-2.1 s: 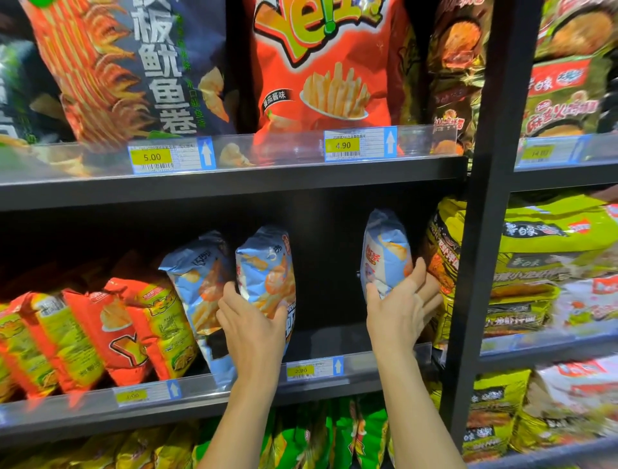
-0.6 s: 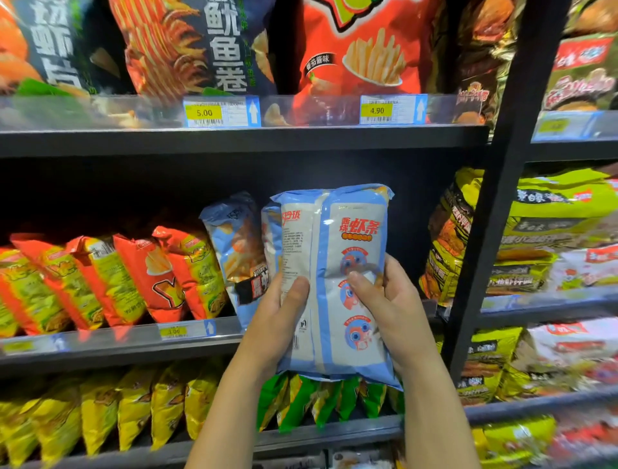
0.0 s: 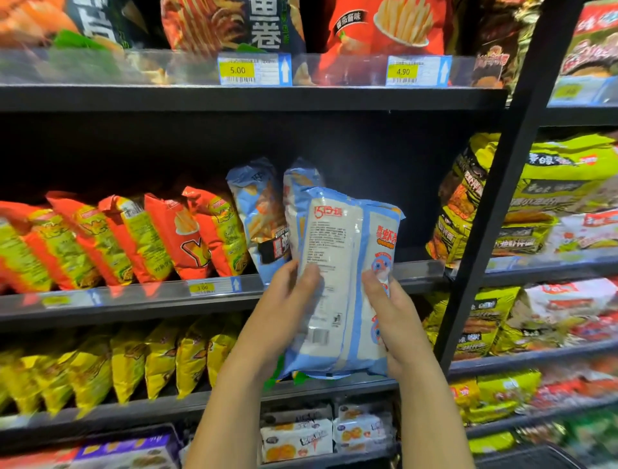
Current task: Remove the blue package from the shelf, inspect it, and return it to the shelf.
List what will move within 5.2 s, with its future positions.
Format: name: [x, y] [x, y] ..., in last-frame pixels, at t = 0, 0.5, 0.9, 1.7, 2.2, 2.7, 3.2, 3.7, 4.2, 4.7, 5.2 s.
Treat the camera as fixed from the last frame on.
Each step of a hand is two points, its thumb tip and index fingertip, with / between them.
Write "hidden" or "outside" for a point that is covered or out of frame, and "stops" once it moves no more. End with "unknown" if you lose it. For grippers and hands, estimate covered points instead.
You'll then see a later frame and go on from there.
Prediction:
blue shrimp stick snack bag: [343, 285] [323, 302] [278, 317] [299, 319] [292, 315] [289, 295] [277, 276] [235, 279] [267, 278] [294, 239] [399, 212]
left hand: [316, 259]/[323, 258] [238, 267]/[273, 267] [240, 298]/[265, 294] [283, 368]/[264, 306] [247, 335]/[260, 303] [237, 285]/[265, 289] [267, 285]/[245, 245] [234, 311]/[218, 264] [251, 313]/[247, 269] [312, 268]/[271, 228] [379, 239]/[381, 217]
right hand: [366, 272]/[355, 264] [346, 287]/[325, 286] [350, 277]/[303, 282] [303, 364]/[301, 320] [310, 313]/[302, 311] [314, 263]/[304, 270] [277, 267]/[277, 253] [288, 267]/[283, 248] [283, 270]/[285, 263] [344, 269]/[350, 243] [383, 246]/[407, 215]

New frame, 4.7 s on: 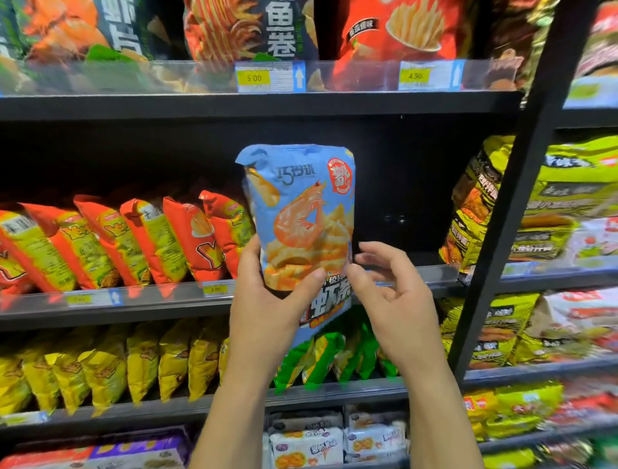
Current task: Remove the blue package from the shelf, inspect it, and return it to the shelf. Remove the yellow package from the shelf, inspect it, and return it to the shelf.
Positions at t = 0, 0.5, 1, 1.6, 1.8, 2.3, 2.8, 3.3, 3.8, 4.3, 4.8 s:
blue shrimp stick snack bag: [304, 242] [410, 216] [379, 206] [344, 212] [346, 213] [355, 219] [355, 219] hidden hidden hidden hidden
yellow potato stick snack bag: [12, 380] [12, 380] [12, 380] [12, 380] [12, 380] [12, 380] [12, 380] [12, 380] [12, 380] [12, 380] [20, 363]
left hand: [322, 269]/[282, 231] [389, 241]/[391, 220] [326, 202]/[305, 175] [321, 201]/[294, 179] [323, 200]/[290, 173] [278, 292]/[244, 262] outside outside outside outside [12, 375]/outside
right hand: [354, 270]/[360, 245] [393, 249]/[418, 219] [381, 215]/[404, 193] [351, 230]/[372, 215] [355, 227]/[382, 205] [308, 287]/[327, 249] outside/[93, 414] outside outside outside/[13, 350] [9, 379]/[22, 353]

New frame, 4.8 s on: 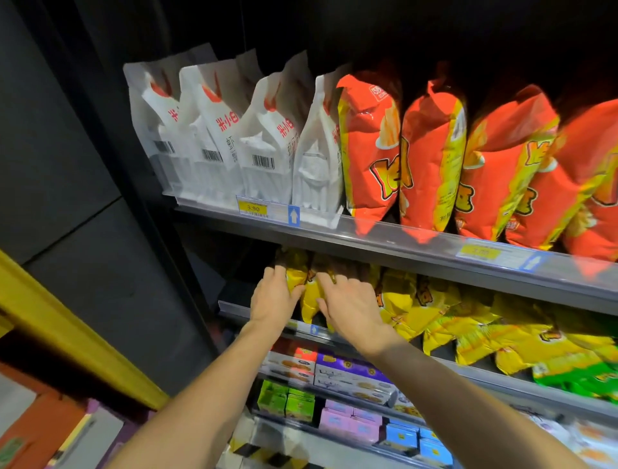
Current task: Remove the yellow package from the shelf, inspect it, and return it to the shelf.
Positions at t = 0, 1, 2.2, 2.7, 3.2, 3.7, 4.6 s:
yellow potato stick snack bag: [295, 271] [262, 303] [345, 380] [368, 369] [326, 391] [333, 406] [370, 449]
left hand: [302, 285]/[284, 279] [253, 303]/[243, 278] [342, 381]/[322, 361] [294, 347]/[319, 355] [310, 384]/[329, 378] [316, 406]/[327, 378] [343, 435]/[361, 425]
right hand: [318, 296]/[320, 269] [273, 327]/[296, 291] [356, 404]/[353, 376] [402, 390]/[361, 368] [408, 402]/[358, 391] [380, 457]/[362, 413] [412, 465]/[384, 453]

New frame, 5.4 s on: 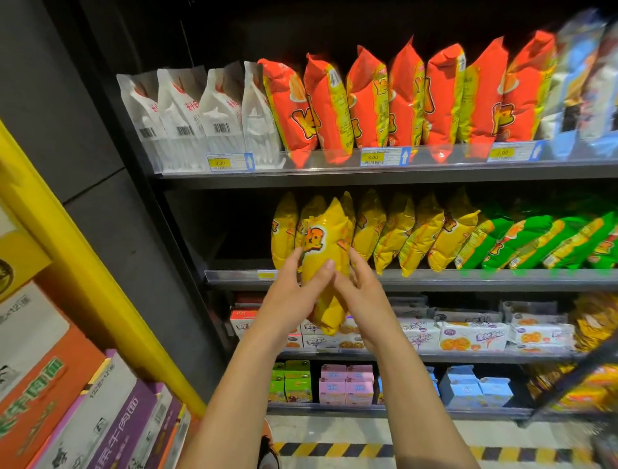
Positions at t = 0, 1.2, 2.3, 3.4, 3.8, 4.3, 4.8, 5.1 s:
yellow potato stick snack bag: [326, 263] [225, 249] [218, 232] [212, 238] stops
yellow potato stick snack bag: [284, 230] [284, 230] [284, 230] [275, 230] [271, 228] [279, 257] [310, 272] [325, 274]
left hand: [333, 256]/[310, 241] [233, 258]/[214, 247] [229, 241]/[208, 241] [272, 242]/[235, 229] [280, 258]/[249, 225] [283, 269]/[260, 250] [293, 264]/[300, 264] [274, 247]/[294, 260]
right hand: [326, 265]/[336, 242] [269, 256]/[282, 228] [282, 240]/[287, 223] [280, 223]/[280, 216] [274, 222]/[278, 216] [305, 246]/[317, 233] [326, 268]/[314, 270] [345, 269]/[329, 273]

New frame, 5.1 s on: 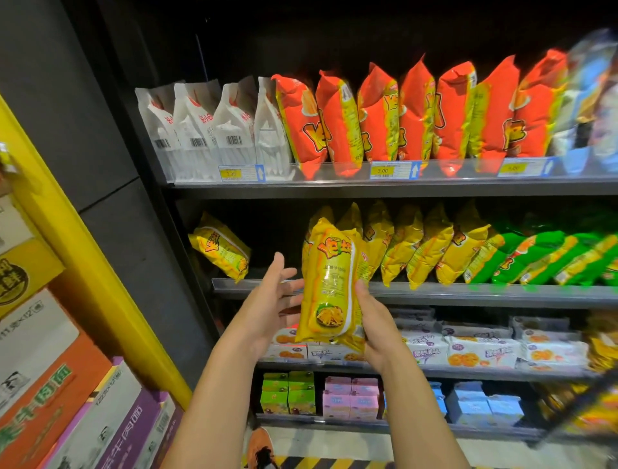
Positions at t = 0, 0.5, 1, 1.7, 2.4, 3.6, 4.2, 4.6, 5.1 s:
yellow potato stick snack bag: [332, 286] [309, 274] [321, 287] [334, 288] [339, 284] [310, 278] [299, 277] [273, 267] [254, 233]
left hand: [283, 258]/[302, 271] [292, 260]/[314, 274] [310, 268]/[313, 273] [316, 271]/[312, 266] [317, 300]/[311, 262] [336, 274]/[307, 251] [295, 277]/[292, 268] [275, 277]/[267, 266] [265, 237]/[241, 235]
right hand: [353, 281]/[336, 285] [386, 258]/[346, 272] [350, 267]/[327, 273] [351, 279]/[336, 279] [342, 304]/[348, 278] [367, 260]/[336, 266] [312, 273]/[314, 267] [295, 267]/[314, 250] [308, 248]/[322, 226]

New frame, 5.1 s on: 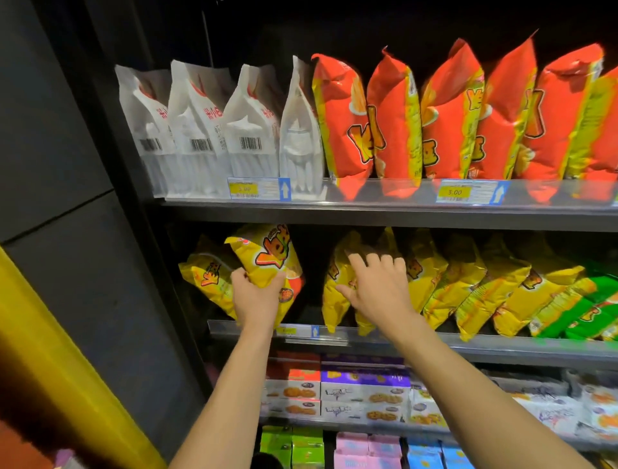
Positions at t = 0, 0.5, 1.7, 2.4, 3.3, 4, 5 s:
yellow potato stick snack bag: [269, 268] [253, 272] [259, 280] stops
yellow potato stick snack bag: [339, 280] [339, 280] [373, 297] [433, 354] [422, 352] [436, 377] [431, 356]
left hand: [281, 271]/[250, 266] [268, 285]/[236, 288] [374, 334]/[342, 288] [405, 328]/[424, 337] [424, 349]/[404, 330] [419, 348]/[412, 344] [489, 349]/[441, 310]
right hand: [338, 287]/[356, 258] [355, 282]/[363, 268] [401, 286]/[413, 262] [482, 357]/[435, 354] [481, 358]/[450, 336] [484, 358]/[449, 360] [481, 333]/[454, 317]

